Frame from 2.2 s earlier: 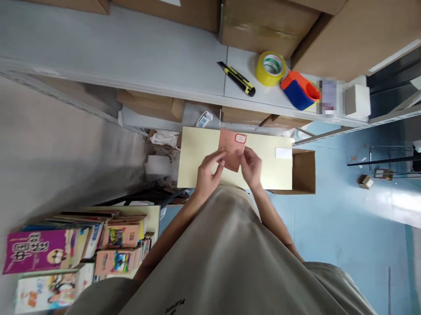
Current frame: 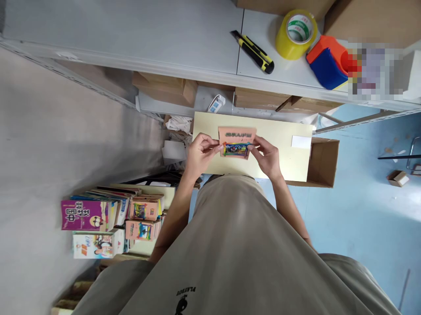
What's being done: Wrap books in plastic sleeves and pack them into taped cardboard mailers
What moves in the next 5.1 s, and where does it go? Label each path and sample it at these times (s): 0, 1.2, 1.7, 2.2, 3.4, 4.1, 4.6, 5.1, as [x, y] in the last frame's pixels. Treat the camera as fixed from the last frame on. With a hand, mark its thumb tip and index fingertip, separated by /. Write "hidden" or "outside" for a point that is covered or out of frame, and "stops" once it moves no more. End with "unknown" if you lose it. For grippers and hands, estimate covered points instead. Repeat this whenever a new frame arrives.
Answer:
small pink book: [236, 143] [248, 145] [228, 143] [207, 146] [209, 131] stops
left hand: [225, 147]/[216, 145] [249, 163]/[256, 162] [221, 137]/[222, 137] unknown
right hand: [248, 146]/[245, 136] [237, 148]/[238, 150] [232, 146]/[235, 146] [207, 150]/[208, 149] [194, 146]/[196, 146] [193, 147]/[194, 147] [191, 150]/[192, 149] [195, 149]/[195, 149]

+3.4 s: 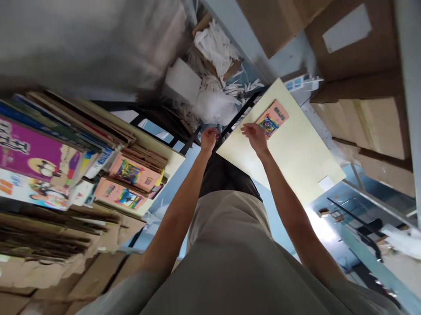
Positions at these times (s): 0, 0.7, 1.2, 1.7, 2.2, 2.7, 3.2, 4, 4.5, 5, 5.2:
translucent white wrapping sleeve: [216, 107] [216, 107] [210, 108] [212, 107] [215, 106] [203, 79] [172, 72] [184, 40] [356, 160] [279, 156] [264, 154]
right hand: [241, 126]/[242, 126] [220, 108]/[220, 107] [209, 104]/[210, 101] [214, 106]/[212, 104] [216, 101]/[204, 91] [205, 83]/[198, 74] [186, 151]/[130, 32] unknown

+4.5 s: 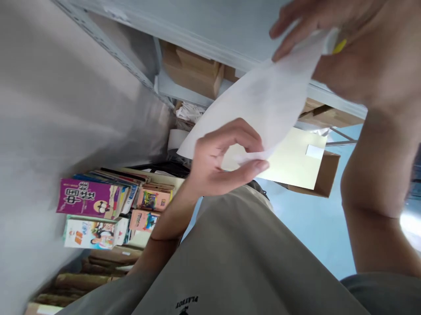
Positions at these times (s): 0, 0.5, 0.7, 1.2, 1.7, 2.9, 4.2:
small pink book: [232, 127] [232, 127] [232, 127] [232, 127] [232, 127] hidden [278, 155]
translucent white wrapping sleeve: [257, 109] [287, 149] [277, 155] [262, 156] [257, 154] [264, 152] [268, 154]
left hand: [274, 168]/[259, 160] [310, 169]/[311, 170] [303, 173]/[304, 172] [239, 161]/[232, 150] [233, 161]/[232, 153] unknown
right hand: [302, 10]/[295, 37] [336, 144]/[329, 139] [310, 154]/[304, 159] [293, 160]/[291, 162] [260, 150]/[260, 152] [246, 144]/[246, 146] [281, 161]/[280, 162]

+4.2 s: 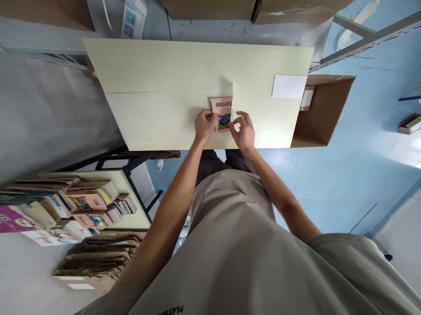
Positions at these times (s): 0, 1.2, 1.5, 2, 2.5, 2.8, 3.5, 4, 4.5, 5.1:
small pink book: [222, 114] [224, 113] [220, 112] [206, 119] [203, 117] stops
translucent white wrapping sleeve: [197, 118] [204, 113] [202, 112] [203, 118] stops
yellow and black utility knife: hidden hidden hidden hidden hidden hidden hidden hidden [206, 119] [190, 109]
left hand: [216, 110]/[213, 115] [238, 125]/[226, 121] [228, 122]/[224, 119] [204, 126]/[209, 131] [201, 128]/[195, 133] [197, 120]/[192, 114] outside [144, 81]/[148, 69] [191, 120]/[192, 106] [183, 119]/[187, 101]
right hand: [231, 122]/[231, 124] [229, 109]/[231, 111] [221, 109]/[217, 110] [196, 102]/[202, 99] [193, 99]/[196, 100] [198, 99]/[196, 99] unknown

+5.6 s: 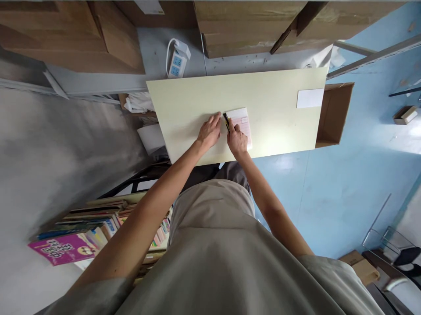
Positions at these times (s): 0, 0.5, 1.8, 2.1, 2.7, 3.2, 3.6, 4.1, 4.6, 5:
small pink book: [241, 129] [241, 129] [241, 129] [241, 129] [241, 131] [271, 118] [293, 119] [306, 117] [316, 147] [303, 142]
translucent white wrapping sleeve: [239, 126] [239, 126] [239, 126] [239, 126] [240, 129] [269, 115] [291, 114] [306, 112] [314, 143] [302, 138]
yellow and black utility knife: [228, 123] [233, 144] outside outside stops
left hand: [222, 133]/[224, 117] [223, 133]/[225, 117] [235, 69]/[231, 8] [220, 120]/[218, 107] [237, 140]/[233, 133] [259, 131]/[249, 129] [282, 128]/[264, 131] [306, 147]/[299, 146] [302, 152]/[281, 144] [289, 147]/[275, 131]
right hand: [231, 132]/[229, 119] [237, 151]/[233, 138] outside [222, 29]/[210, 20] [242, 132]/[244, 131] [284, 121]/[267, 112] [305, 123]/[287, 115] [313, 137]/[291, 141] [342, 144]/[307, 149] [324, 141]/[302, 148]

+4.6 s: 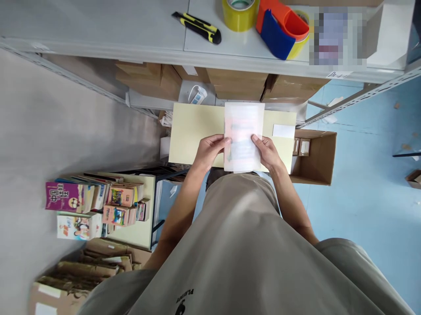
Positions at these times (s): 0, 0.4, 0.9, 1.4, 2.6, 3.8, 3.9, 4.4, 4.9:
small pink book: [243, 139] [241, 139] [226, 137] [201, 132] [184, 123] stops
translucent white wrapping sleeve: [243, 136] [242, 137] [226, 134] [200, 130] [184, 121] stops
flat cardboard mailer with white labels: [53, 301] [53, 301] [53, 301] [53, 301] [53, 301] [53, 301] [53, 301] [53, 301] [66, 306]
left hand: [230, 138]/[229, 140] [234, 142]/[229, 133] [225, 143]/[223, 139] [191, 135]/[198, 136] [176, 138]/[177, 134] [106, 270]/[111, 272] [96, 290]/[103, 290] outside [88, 314]/outside
right hand: [252, 135]/[246, 146] [248, 136]/[248, 148] [238, 138]/[239, 133] [209, 133]/[215, 137] [190, 134]/[191, 134] [124, 252]/[141, 235] [114, 268]/[132, 250] [86, 312]/[108, 288] outside/[97, 290]

